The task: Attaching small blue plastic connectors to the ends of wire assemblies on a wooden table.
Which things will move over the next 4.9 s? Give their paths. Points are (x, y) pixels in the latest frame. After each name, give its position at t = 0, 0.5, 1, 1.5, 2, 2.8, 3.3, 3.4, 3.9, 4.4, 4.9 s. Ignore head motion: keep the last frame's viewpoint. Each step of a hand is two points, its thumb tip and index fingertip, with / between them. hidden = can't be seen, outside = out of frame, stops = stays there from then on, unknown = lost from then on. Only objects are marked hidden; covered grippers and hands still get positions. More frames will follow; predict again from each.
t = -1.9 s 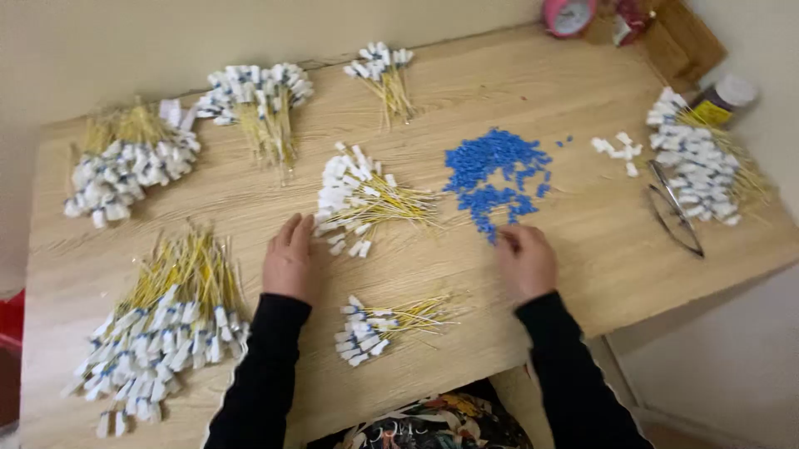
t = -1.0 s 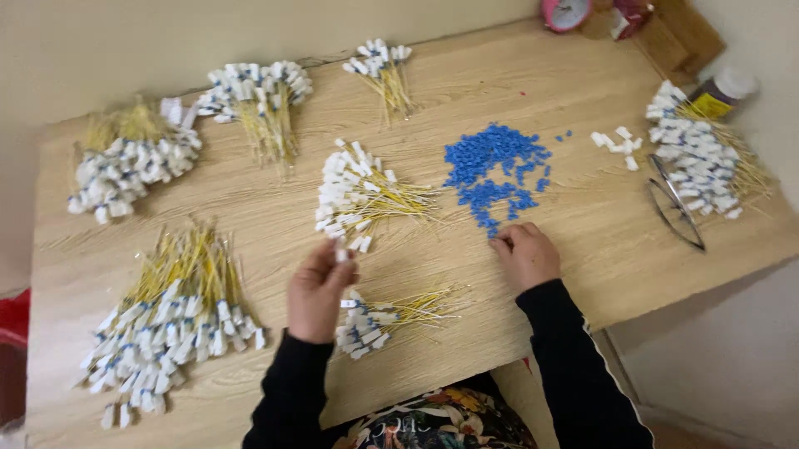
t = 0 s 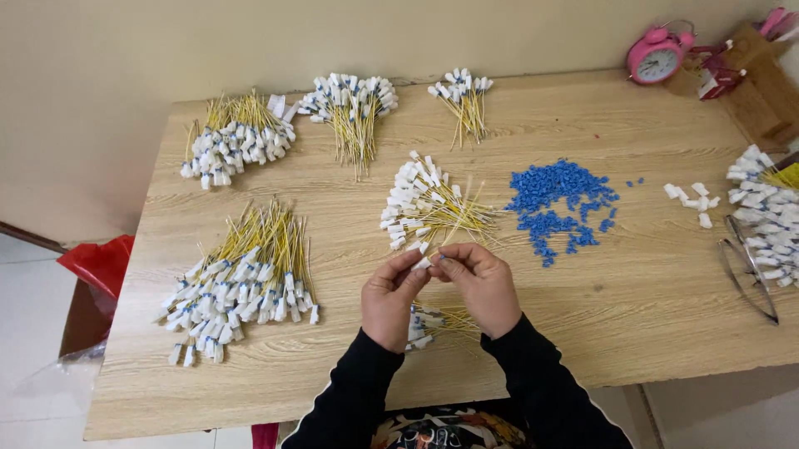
yellow wire assembly with white plug: (451, 232) (455, 237) (463, 249) (450, 267) (460, 259) hidden hidden hidden hidden hidden hidden
yellow wire assembly with white plug: hidden hidden hidden hidden hidden hidden hidden hidden hidden (412, 219) (448, 266)
small blue connector: (438, 256) (446, 265) (449, 274) (442, 281) (441, 278) hidden hidden hidden hidden hidden hidden
small blue connector: hidden hidden hidden hidden hidden hidden hidden hidden hidden (539, 261) (463, 277)
left hand: (423, 271)/(418, 253) (436, 278)/(426, 263) (445, 288)/(432, 276) (438, 294)/(429, 291) (437, 289)/(426, 282) (409, 272)/(410, 263) (416, 235)/(407, 222) (416, 236)/(407, 224) (402, 241)/(402, 227) (403, 231)/(403, 222) (428, 280)/(436, 271)
right hand: (441, 260)/(441, 250) (456, 270)/(453, 263) (453, 276)/(453, 268) (452, 286)/(444, 278) (449, 292)/(444, 276) (543, 266)/(556, 266) (545, 268)/(552, 265) (543, 270)/(552, 266) (546, 274)/(549, 266) (537, 265)/(543, 263) (459, 284)/(464, 268)

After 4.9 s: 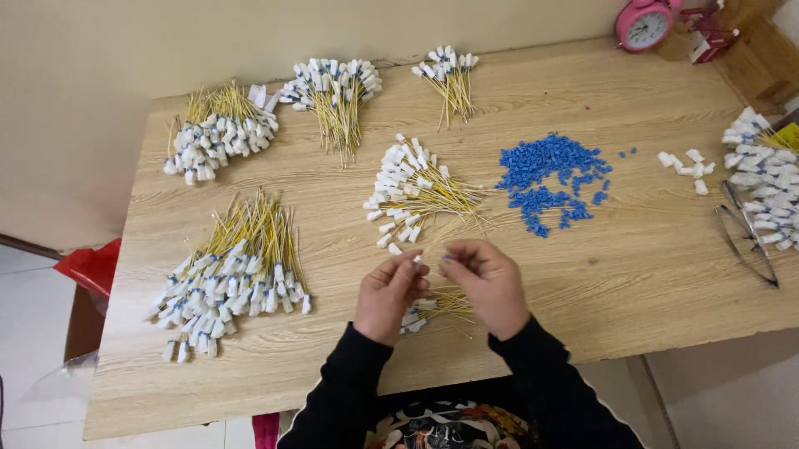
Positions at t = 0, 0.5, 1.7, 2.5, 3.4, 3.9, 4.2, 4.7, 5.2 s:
yellow wire assembly with white plug: (432, 247) (440, 247) (450, 277) (446, 270) (446, 270) hidden hidden hidden hidden
yellow wire assembly with white plug: hidden hidden hidden hidden hidden (428, 238) (429, 246) (443, 242) (442, 246)
small blue connector: (446, 257) (429, 260) hidden hidden hidden hidden hidden hidden hidden
small blue connector: hidden hidden hidden hidden (477, 234) (445, 242) (439, 248) (429, 260) (428, 262)
left hand: (411, 262)/(420, 253) (418, 265)/(429, 257) (429, 277)/(427, 274) (422, 238)/(410, 222) (420, 197)/(421, 189) (404, 257)/(405, 247) (407, 272)/(404, 258) (426, 277)/(423, 260) (426, 271)/(426, 257)
right hand: (442, 264)/(447, 247) (435, 265)/(432, 255) (532, 235)/(529, 226) (521, 238)/(526, 235) (480, 241)/(477, 232) (446, 248)/(445, 238) (438, 253)/(438, 247) (431, 263)/(433, 257) (438, 268)/(429, 258)

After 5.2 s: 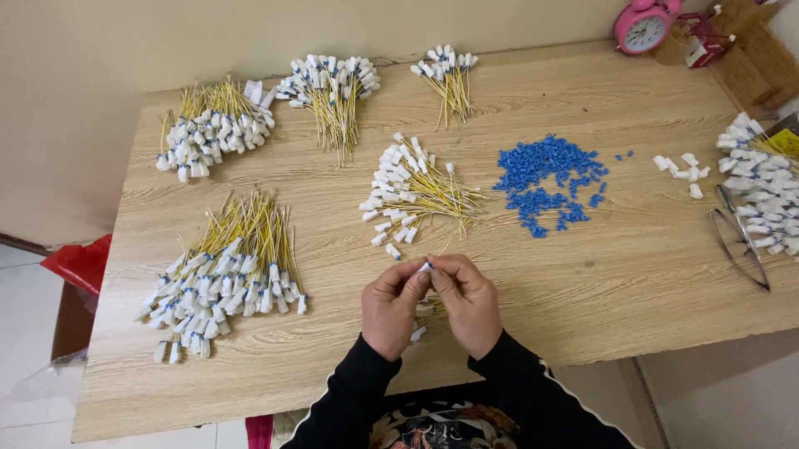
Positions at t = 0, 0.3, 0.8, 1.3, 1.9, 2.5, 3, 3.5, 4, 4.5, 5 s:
yellow wire assembly with white plug: (443, 247) (453, 245) (442, 267) (444, 266) hidden hidden hidden hidden hidden hidden hidden
yellow wire assembly with white plug: hidden hidden hidden hidden hidden (420, 223) (446, 205) (450, 213) (451, 252) (439, 253) (439, 253)
small blue connector: hidden hidden hidden hidden (559, 222) (446, 226) (434, 235) (434, 238) hidden hidden hidden
left hand: (427, 273)/(427, 259) (430, 271)/(431, 259) (417, 282)/(418, 270) (446, 174)/(451, 164) (469, 161)/(471, 155) (416, 214)/(409, 207) (424, 251)/(419, 244) (427, 246)/(423, 244) (420, 262)/(424, 248) (399, 209)/(405, 198) (420, 167)/(425, 166)
right hand: (439, 270)/(431, 260) (441, 275)/(432, 260) (548, 229)/(550, 223) (542, 233)/(546, 229) (553, 235)/(556, 226) (449, 230)/(444, 220) (438, 235)/(435, 230) (444, 248)/(439, 236) (509, 243)/(509, 231) (520, 240)/(524, 233) (526, 242)/(525, 236)

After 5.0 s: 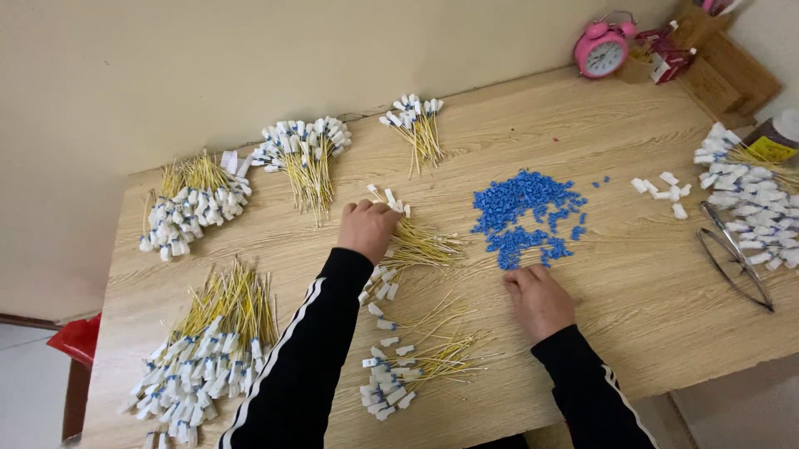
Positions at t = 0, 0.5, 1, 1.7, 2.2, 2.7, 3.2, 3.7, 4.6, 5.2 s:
yellow wire assembly with white plug: hidden hidden (418, 232) (415, 294) (416, 297) (429, 303) hidden hidden hidden hidden
small blue connector: hidden hidden (457, 284) (408, 306) (406, 309) (406, 306) hidden hidden hidden hidden
small blue connector: hidden hidden hidden hidden hidden hidden hidden hidden (487, 265) (420, 290)
left hand: (393, 224)/(399, 221) (397, 235)/(399, 224) (395, 260)/(398, 245) (404, 320)/(410, 296) (400, 318)/(406, 298) (402, 312)/(410, 301) (379, 313)/(383, 299) (371, 196)/(371, 184) (392, 219)/(391, 209) (373, 266)/(368, 259)
right hand: (509, 290)/(508, 283) (501, 285)/(510, 280) (457, 292)/(460, 282) (413, 309)/(405, 298) (411, 322)/(398, 301) (456, 302)/(452, 287) (503, 275)/(517, 276) (513, 278)/(519, 276) (489, 275)/(487, 266) (423, 294)/(423, 282)

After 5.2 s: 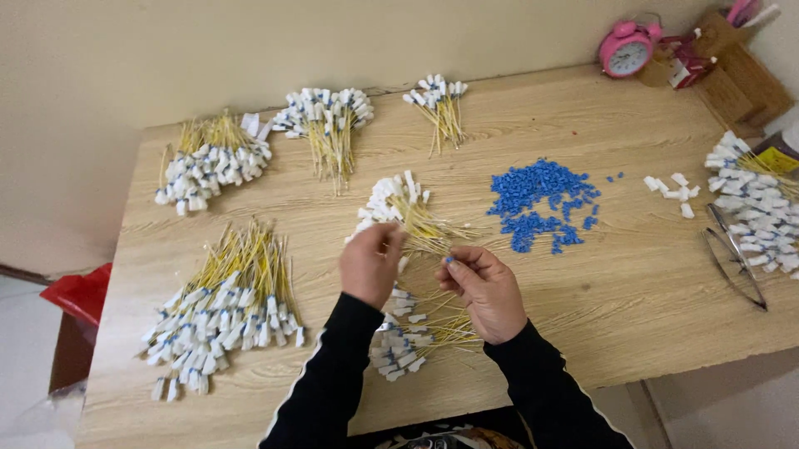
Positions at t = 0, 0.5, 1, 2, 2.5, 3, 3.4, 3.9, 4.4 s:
yellow wire assembly with white plug: (412, 227) (433, 209) (416, 230) (441, 246) (451, 249) (459, 252) (442, 256) (446, 285) hidden
small blue connector: (448, 261) (441, 260) (433, 259) (431, 275) (427, 276) (435, 277) (430, 276) hidden hidden
left hand: (403, 234)/(398, 228) (447, 190)/(436, 179) (378, 253)/(381, 255) (400, 275)/(407, 264) (413, 281)/(412, 269) (429, 290)/(427, 275) (425, 283)/(423, 272) (428, 296)/(423, 286) (403, 203)/(411, 194)
right hand: (451, 265)/(451, 254) (414, 245)/(414, 248) (434, 266)/(433, 260) (428, 281)/(433, 270) (434, 281)/(440, 275) (437, 280)/(442, 274) (436, 289)/(433, 274) (474, 281)/(473, 271) (532, 260)/(525, 253)

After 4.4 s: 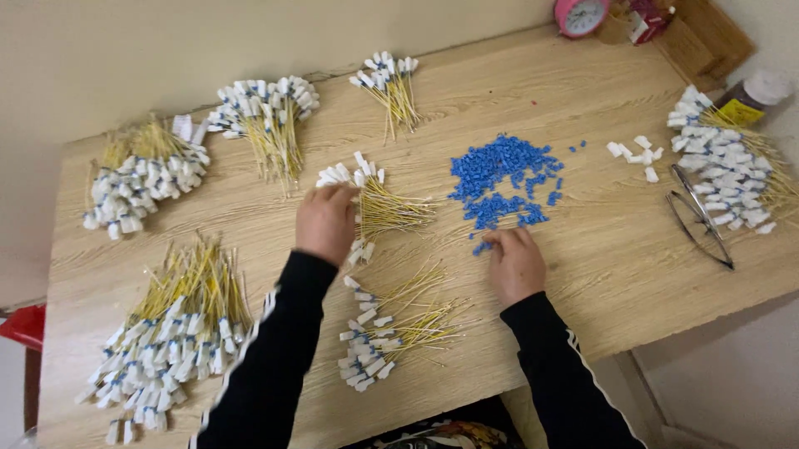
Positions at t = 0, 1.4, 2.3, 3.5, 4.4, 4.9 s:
yellow wire assembly with white plug: hidden hidden (376, 267) (401, 262) hidden hidden
small blue connector: hidden (442, 243) (393, 273) (380, 284) hidden hidden
left hand: (351, 202)/(359, 191) (381, 195)/(372, 185) (366, 283)/(358, 278) (372, 296)/(369, 291) (342, 282)/(343, 277) (351, 228)/(351, 220)
right hand: (496, 246)/(487, 239) (443, 253)/(444, 244) (396, 279)/(394, 265) (391, 304)/(375, 279) (468, 260)/(474, 256) (472, 263)/(475, 259)

